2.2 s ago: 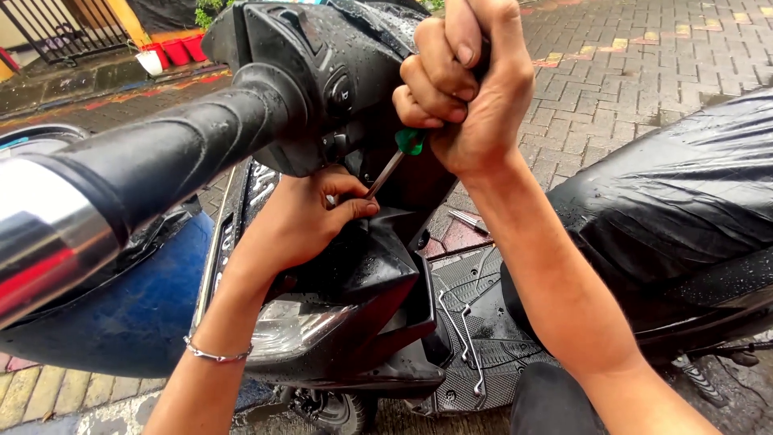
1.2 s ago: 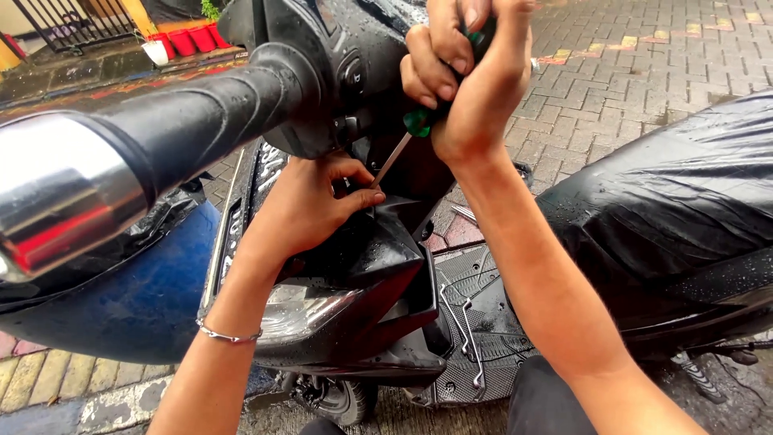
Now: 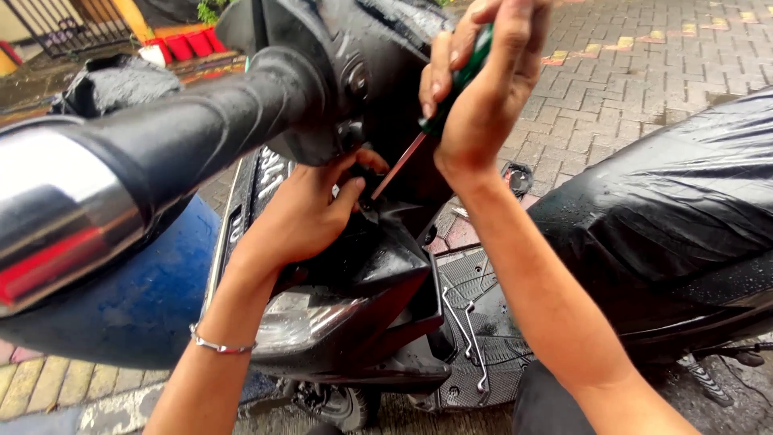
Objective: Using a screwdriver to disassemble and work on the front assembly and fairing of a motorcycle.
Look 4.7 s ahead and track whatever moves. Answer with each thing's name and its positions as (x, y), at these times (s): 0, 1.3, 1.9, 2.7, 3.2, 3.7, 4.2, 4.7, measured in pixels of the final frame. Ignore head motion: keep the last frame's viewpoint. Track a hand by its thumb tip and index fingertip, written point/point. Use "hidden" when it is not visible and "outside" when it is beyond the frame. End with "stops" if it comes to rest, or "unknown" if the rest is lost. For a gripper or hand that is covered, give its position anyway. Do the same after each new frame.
left hand: (354, 183)/(379, 171) (378, 205)/(381, 194) (384, 199)/(391, 194) (377, 204)/(380, 203) (344, 191)/(375, 181) (343, 194)/(379, 185) (358, 199)/(387, 190) (378, 197)/(387, 191)
right hand: (516, 4)/(475, 28) (468, 51)/(463, 2) (475, 58)/outside (446, 57)/outside (460, 42)/outside (448, 57)/outside (448, 66)/outside (479, 65)/outside

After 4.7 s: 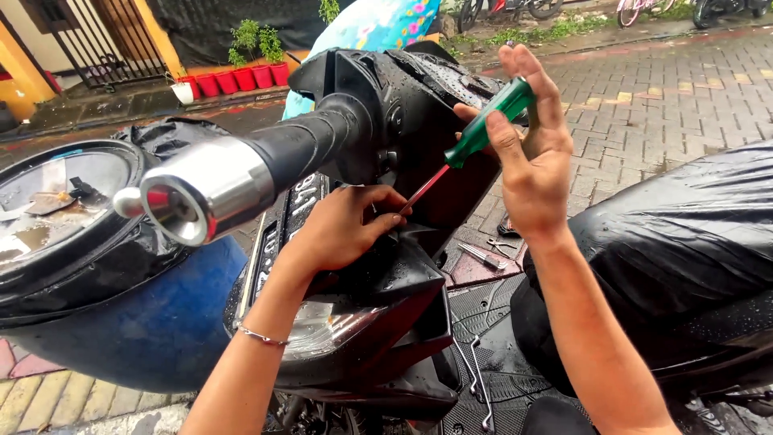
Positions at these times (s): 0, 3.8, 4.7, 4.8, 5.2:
left hand: (399, 220)/(406, 215) (399, 212)/(401, 226) (401, 210)/(404, 226) (398, 216)/(407, 227) (375, 216)/(393, 207)
right hand: (491, 113)/(515, 62) (729, 170)/(771, 46) (481, 123)/(543, 79) (486, 116)/(531, 86) (500, 119)/(514, 66)

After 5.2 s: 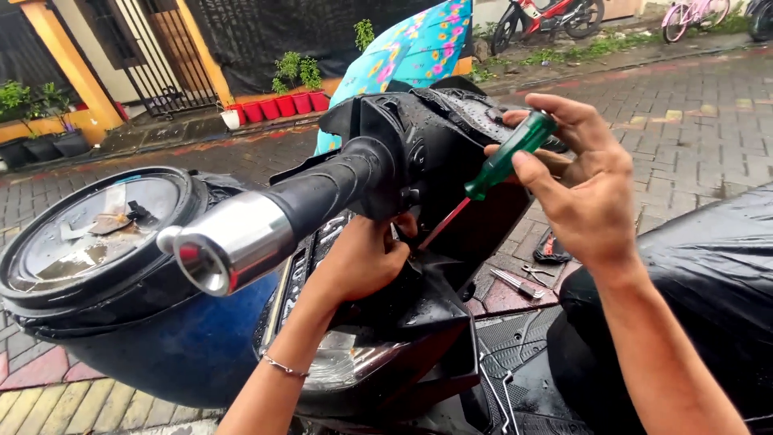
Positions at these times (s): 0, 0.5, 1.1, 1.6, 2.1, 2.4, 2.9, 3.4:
green-handled screwdriver: (483, 182) (476, 182) (492, 190) (489, 192) (487, 194) (481, 183) (498, 195) (506, 211)
left hand: (391, 249)/(409, 240) (405, 257)/(410, 254) (414, 258)/(411, 251) (408, 256)/(403, 254) (406, 257)/(408, 259) (400, 251)/(417, 253) (412, 259)/(416, 259) (401, 260)/(411, 260)
right hand: (515, 156)/(528, 104) (515, 149)/(524, 105) (529, 141)/(556, 120) unknown

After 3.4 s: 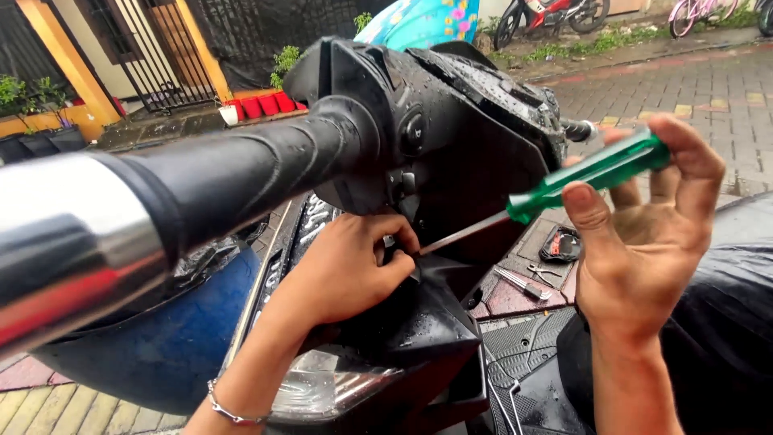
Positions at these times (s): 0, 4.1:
green-handled screwdriver: (534, 202) outside
left hand: (401, 262)/(413, 262) (418, 253)/(406, 245)
right hand: (571, 188)/(659, 132) (525, 433)/(516, 422)

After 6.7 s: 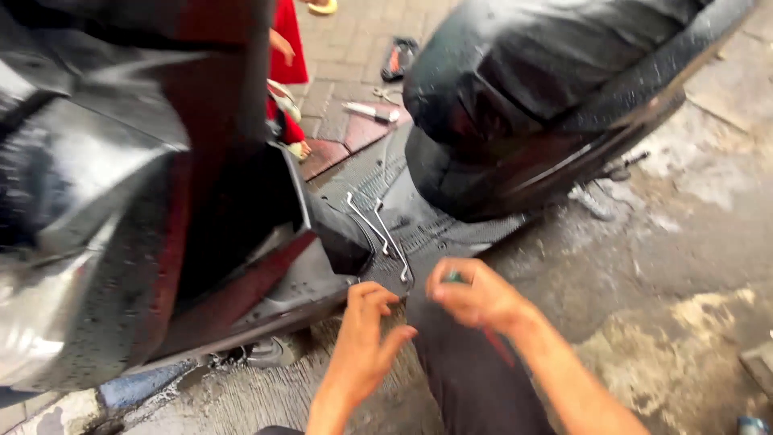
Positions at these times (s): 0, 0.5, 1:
green-handled screwdriver: (452, 278) (449, 243) (453, 226)
left hand: (409, 331)/(395, 307) (370, 375)/(373, 378) (369, 374)/(368, 380)
right hand: (434, 290)/(440, 293) (448, 251)/(445, 242) (450, 234)/(442, 222)

